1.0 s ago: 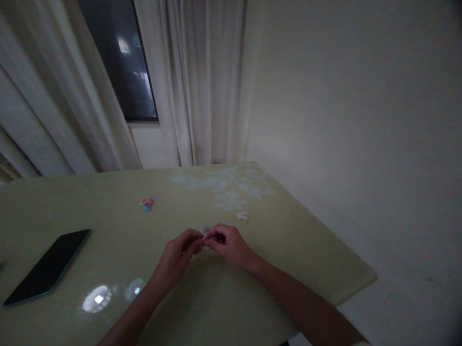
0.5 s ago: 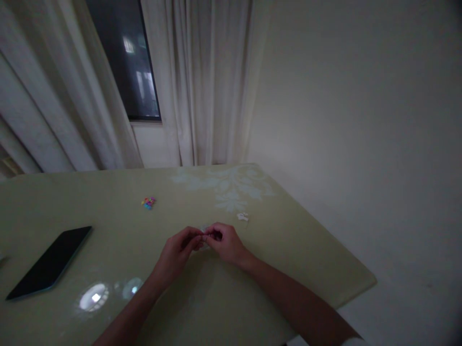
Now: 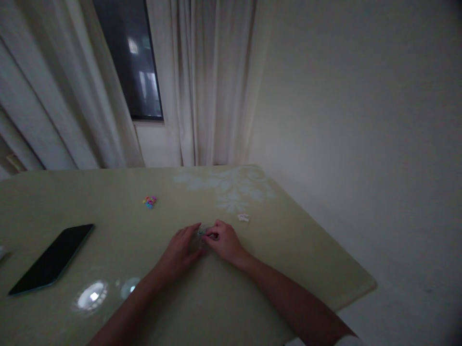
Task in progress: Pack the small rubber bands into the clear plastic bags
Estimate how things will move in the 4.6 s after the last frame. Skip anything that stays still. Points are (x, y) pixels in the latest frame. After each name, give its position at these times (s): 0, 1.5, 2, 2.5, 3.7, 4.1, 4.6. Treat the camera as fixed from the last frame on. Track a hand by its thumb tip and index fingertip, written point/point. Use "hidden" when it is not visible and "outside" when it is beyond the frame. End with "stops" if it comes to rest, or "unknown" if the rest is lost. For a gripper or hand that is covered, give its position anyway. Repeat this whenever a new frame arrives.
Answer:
clear plastic lid with white label: (243, 218) hidden hidden hidden (239, 218) (217, 237) (214, 245)
small clear plastic box: (205, 235) (205, 235) (205, 235) (205, 235) (207, 241) (203, 246) (207, 247)
bunch of small pastel rubber bands: (204, 235) (204, 235) (204, 235) (204, 235) (205, 240) (203, 245) (207, 247)
right hand: (204, 239)/(203, 237) (237, 209)/(237, 214) (238, 210)/(238, 214) (238, 209)/(238, 214) (234, 228)/(232, 211) (209, 250)/(211, 229) (204, 260)/(206, 237)

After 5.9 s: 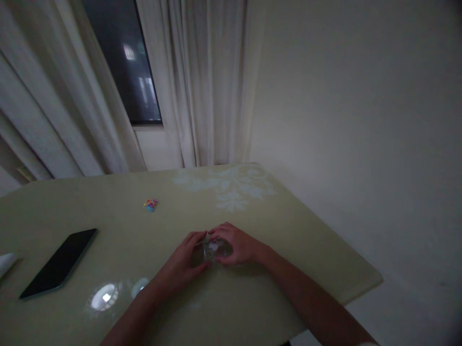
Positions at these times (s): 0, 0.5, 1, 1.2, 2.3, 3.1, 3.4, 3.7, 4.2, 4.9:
clear plastic lid with white label: (214, 247) (213, 246) (213, 246) (212, 246) (209, 239) (259, 199) stops
small clear plastic box: (209, 251) (212, 252) (211, 252) (211, 252) (208, 245) (259, 202) stops
bunch of small pastel rubber bands: (209, 251) (212, 253) (211, 253) (211, 253) hidden (259, 202) stops
left hand: (208, 260)/(212, 235) (208, 261)/(208, 240) (206, 262)/(209, 242) (206, 262)/(209, 242) (202, 254)/(207, 235) (207, 255)/(202, 269) (209, 278)/(219, 276) (219, 286)/(223, 290) (219, 287)/(221, 289) (212, 275)/(216, 275)
right hand: (217, 264)/(207, 243) (219, 263)/(210, 241) (219, 264)/(211, 242) (219, 263)/(211, 242) (212, 253)/(203, 248) (219, 228)/(215, 215) (193, 288)/(184, 259) (197, 282)/(185, 259) (201, 284)/(186, 259) (200, 275)/(194, 254)

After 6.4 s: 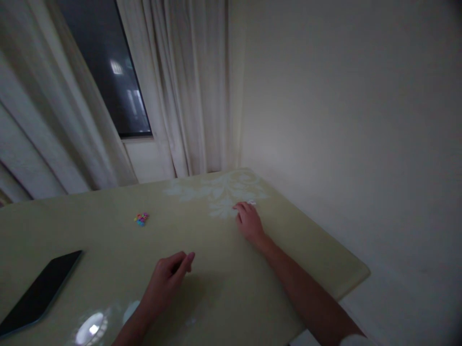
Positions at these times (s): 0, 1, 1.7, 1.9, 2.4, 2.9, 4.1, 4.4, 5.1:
clear plastic lid with white label: (251, 204) (198, 256) (202, 264) (202, 265) (203, 266) (203, 265) (204, 263) (203, 263) (230, 223)
small clear plastic box: (236, 222) (198, 262) (200, 269) (200, 270) (201, 271) stops
bunch of small pastel rubber bands: (236, 222) (198, 262) (200, 270) stops
left hand: (194, 255)/(187, 275) (196, 271)/(195, 244) (198, 281)/(199, 257) (198, 284)/(200, 258) (199, 283)/(201, 256) (199, 284)/(201, 257) (200, 282)/(201, 257) (200, 282)/(201, 257) (197, 287)/(197, 250)
right hand: (238, 215)/(232, 210) (204, 276)/(196, 258) (202, 289)/(196, 255) (203, 291)/(197, 257) (204, 291)/(200, 256) (204, 291)/(201, 257) (203, 293)/(199, 256) (203, 292)/(198, 254) (223, 235)/(228, 219)

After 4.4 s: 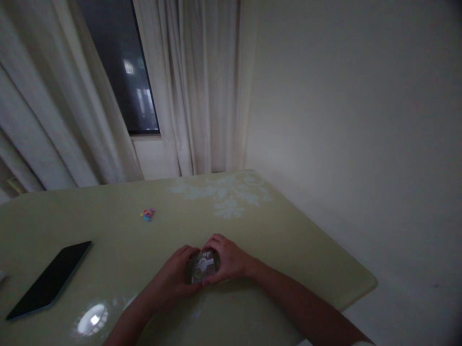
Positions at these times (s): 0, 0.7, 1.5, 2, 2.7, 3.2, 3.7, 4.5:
clear plastic lid with white label: (206, 262) (233, 225) stops
small clear plastic box: (204, 267) (205, 268) (207, 276) (191, 246) (195, 242) (196, 242) (187, 238) (177, 241)
bunch of small pastel rubber bands: (204, 268) (205, 268) (206, 275) (191, 249) (197, 246) (204, 252) (201, 254) (207, 258)
left hand: (202, 281)/(204, 257) (198, 286)/(200, 249) (197, 289)/(203, 258) (193, 251)/(190, 233) (188, 249)/(199, 234) (186, 250)/(198, 234) (185, 244)/(182, 229) (205, 260)/(206, 247)
right hand: (204, 292)/(201, 254) (226, 236)/(232, 219) (208, 268)/(208, 264) (199, 251)/(199, 231) (204, 250)/(202, 247) (198, 258)/(200, 243) (195, 266)/(197, 244) (205, 253)/(201, 250)

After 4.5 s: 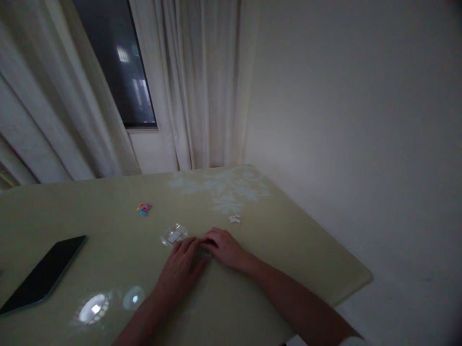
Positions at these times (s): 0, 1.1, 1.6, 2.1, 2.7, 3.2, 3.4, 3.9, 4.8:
clear plastic lid with white label: (235, 219) (235, 219) (235, 219) (235, 219) (235, 219) (235, 219) (235, 219) (215, 231) (225, 214)
bunch of small pastel rubber bands: (205, 252) (205, 250) (201, 247) (201, 253) (200, 253) (203, 260) (208, 262) (210, 259) (204, 266)
left hand: (203, 254)/(204, 241) (189, 258)/(195, 247) (195, 254)/(199, 248) (198, 253)/(200, 255) (197, 253)/(198, 251) (197, 277)/(201, 258) (195, 262)/(198, 259) (207, 272)/(208, 256) (194, 264)/(200, 262)
right hand: (203, 247)/(199, 244) (203, 264)/(199, 239) (200, 251)/(197, 239) (201, 249)/(196, 249) (199, 253)/(197, 251) (199, 262)/(196, 256) (207, 249)/(202, 248) (207, 282)/(202, 251) (210, 259)/(206, 258)

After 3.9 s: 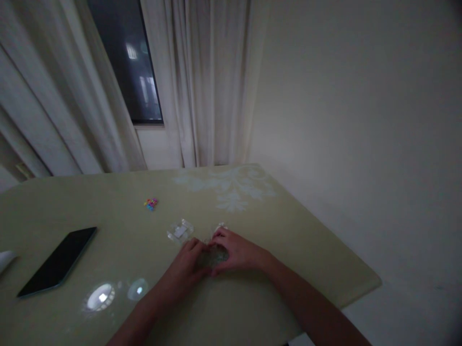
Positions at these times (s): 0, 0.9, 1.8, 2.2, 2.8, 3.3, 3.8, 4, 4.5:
clear plastic lid with white label: (220, 229) (230, 212) stops
bunch of small pastel rubber bands: (214, 256) (208, 263) (209, 259) (205, 260) (205, 260) (205, 260) (203, 262) (205, 256) (205, 261)
left hand: (211, 269)/(212, 253) (199, 260)/(204, 259) (195, 253)/(200, 251) (183, 265)/(184, 268) unknown
right hand: (211, 278)/(206, 247) (214, 256)/(210, 254) (220, 247)/(209, 246) (193, 322)/(189, 303) outside/(187, 323) (212, 251)/(214, 249) (210, 271)/(206, 254) (207, 260)/(204, 257) (213, 247)/(204, 246)

